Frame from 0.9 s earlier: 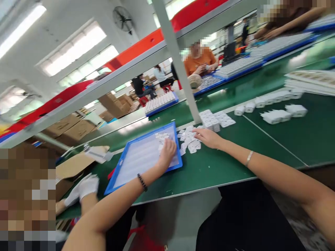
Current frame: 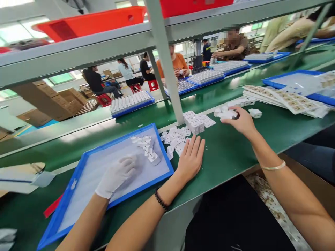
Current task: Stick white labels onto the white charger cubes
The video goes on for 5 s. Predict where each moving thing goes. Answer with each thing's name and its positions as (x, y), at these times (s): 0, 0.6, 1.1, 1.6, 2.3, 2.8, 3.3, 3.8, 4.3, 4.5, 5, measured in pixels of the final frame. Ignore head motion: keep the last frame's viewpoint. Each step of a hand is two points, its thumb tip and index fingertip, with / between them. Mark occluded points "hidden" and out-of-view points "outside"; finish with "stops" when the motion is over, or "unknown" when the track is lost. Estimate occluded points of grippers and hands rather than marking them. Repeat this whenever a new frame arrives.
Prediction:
pair of white charger cubes: (227, 114) (176, 142) (168, 140) (175, 142) (180, 143) (181, 145) stops
white label: hidden hidden hidden (190, 133) (185, 139) (186, 142) (186, 142) stops
left hand: (200, 154)/(204, 141) (178, 144)/(176, 136) (177, 140)/(170, 138) (184, 144)/(177, 140) (188, 146)/(182, 139) (189, 148)/(185, 140) (190, 148)/(185, 141) (192, 149)/(186, 141) stops
right hand: (220, 121)/(226, 110) (179, 144)/(172, 127) (184, 146)/(185, 147) (187, 136)/(193, 137) (185, 142)/(186, 138) (186, 144)/(186, 141) (186, 145)/(186, 140) (187, 147)/(191, 138) (187, 148)/(191, 139) (186, 148)/(186, 139) (186, 143)/(186, 141)

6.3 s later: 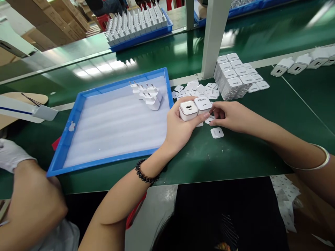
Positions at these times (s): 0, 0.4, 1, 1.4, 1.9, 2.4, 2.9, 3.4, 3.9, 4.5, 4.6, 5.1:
pair of white charger cubes: (196, 108) (195, 107) (196, 107) (202, 111) (206, 118) (207, 120) (209, 123) (208, 121) (216, 128) (211, 127) (214, 133) (218, 138)
white label: (203, 103) (203, 102) (202, 103) (210, 107) hidden hidden hidden hidden (226, 130) (220, 127) (225, 138) (228, 144)
white label: (210, 120) (214, 111) (221, 93) (222, 95) (209, 118) (209, 120) (210, 122) (209, 121) (212, 128) (210, 126) (211, 130) (212, 134)
left hand: (212, 115)/(199, 102) (212, 114)/(198, 101) (210, 115)/(197, 102) (215, 121)/(207, 105) (219, 124)/(215, 113) (216, 122)/(215, 115) (209, 123)/(214, 117) (213, 122)/(216, 114) (229, 139)/(226, 126) (225, 144)/(223, 130) (223, 144)/(224, 131) (225, 156)/(226, 137)
right hand: (210, 123)/(212, 118) (205, 113)/(207, 115) (215, 96)/(226, 95) (218, 98)/(222, 103) (209, 119)/(220, 126) (205, 121)/(216, 125) (205, 126)/(220, 128) (202, 122)/(223, 119) (209, 125)/(208, 121) (202, 142)/(207, 129) (201, 135)/(206, 128) (212, 136)/(207, 128)

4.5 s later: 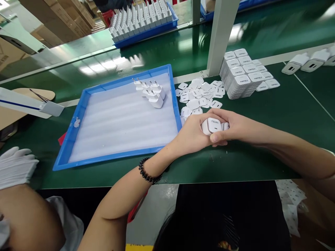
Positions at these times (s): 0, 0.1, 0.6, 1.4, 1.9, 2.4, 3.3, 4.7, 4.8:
pair of white charger cubes: (216, 127) (219, 133) (224, 138) (215, 118) (149, 100) (148, 96) (133, 108) stops
white label: (226, 127) (230, 138) (234, 145) (221, 117) hidden hidden hidden hidden hidden
white label: (215, 125) (216, 130) (216, 134) (202, 116) hidden hidden hidden hidden hidden
pair of white charger cubes: hidden hidden hidden hidden hidden hidden outside (206, 99) (210, 104)
left hand: (230, 144)/(229, 130) (228, 145)/(229, 131) (229, 157)/(232, 138) (221, 130)/(218, 111) (152, 103)/(147, 93) (137, 98)/(141, 84) (238, 150)/(245, 146) (215, 106)/(212, 87) (218, 109)/(215, 91)
right hand: (206, 142)/(211, 128) (205, 135)/(210, 127) (217, 136)/(212, 128) (219, 88)/(210, 107) (222, 86)/(214, 100) (222, 86)/(220, 96) outside (223, 122)/(222, 116) (220, 121)/(228, 118)

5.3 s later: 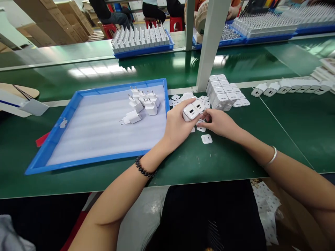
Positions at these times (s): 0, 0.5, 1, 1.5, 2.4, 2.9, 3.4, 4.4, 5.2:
pair of white charger cubes: (194, 109) (195, 111) (195, 112) (196, 113) (202, 117) (205, 120) stops
white label: (207, 139) (207, 139) (207, 138) (206, 139) (215, 112) (216, 113) (213, 113) stops
white label: (202, 123) (205, 126) hidden hidden (224, 99) (222, 100) (222, 100) (221, 101) (222, 104)
left hand: (202, 115)/(198, 103) (202, 117)/(199, 103) (202, 118)/(199, 103) (203, 119)/(200, 105) (214, 122)/(210, 106) (217, 124)/(207, 115) (212, 125)/(208, 109) (213, 126)/(208, 110) (211, 125)/(210, 112)
right hand: (198, 124)/(204, 121) (203, 129)/(207, 124) (208, 139)/(201, 142) (209, 142)/(207, 137) (218, 106)/(222, 111) (215, 108)/(219, 112) (215, 106)/(217, 110) (214, 107)/(216, 109) (213, 109)/(220, 113)

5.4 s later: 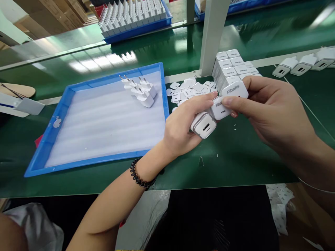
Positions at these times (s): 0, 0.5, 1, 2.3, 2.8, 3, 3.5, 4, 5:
pair of white charger cubes: (211, 117) (206, 115) (214, 122) (178, 95) (200, 113) (203, 116) (203, 121) (205, 122) (209, 121)
white label: (221, 108) (215, 105) (222, 111) (193, 88) (214, 104) (216, 107) hidden hidden hidden
white label: (234, 91) (293, 49) hidden (226, 94) (215, 120) (217, 120) (209, 121) stops
left hand: (216, 123)/(219, 104) (217, 120)/(222, 110) (222, 129)/(228, 117) (201, 101)/(186, 84) (216, 117)/(216, 101) (217, 118)/(220, 107) (219, 119)/(220, 112) (218, 121)/(219, 119) (218, 121)/(222, 111)
right hand: (219, 102)/(232, 107) (260, 66)/(274, 79) (233, 90)/(220, 100) (219, 94)/(221, 100) (213, 117)/(219, 117) (214, 117)/(228, 119) (209, 121)/(217, 120) (207, 120)/(215, 121) (205, 121)/(222, 107)

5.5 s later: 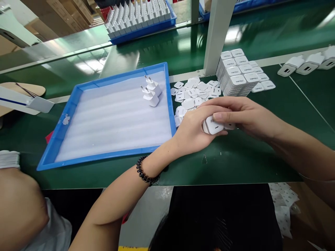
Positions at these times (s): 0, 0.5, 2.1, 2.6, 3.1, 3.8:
pair of white charger cubes: (219, 124) (217, 122) (130, 90) (95, 90) stops
pair of white charger cubes: hidden hidden outside outside outside (276, 115)
left hand: (232, 131)/(232, 119) (228, 131)/(233, 119) (138, 89)/(135, 86) (141, 87)/(155, 72) (230, 157)/(240, 157) (237, 150)/(267, 130)
right hand: (209, 117)/(202, 118) (203, 131)/(201, 119) unknown

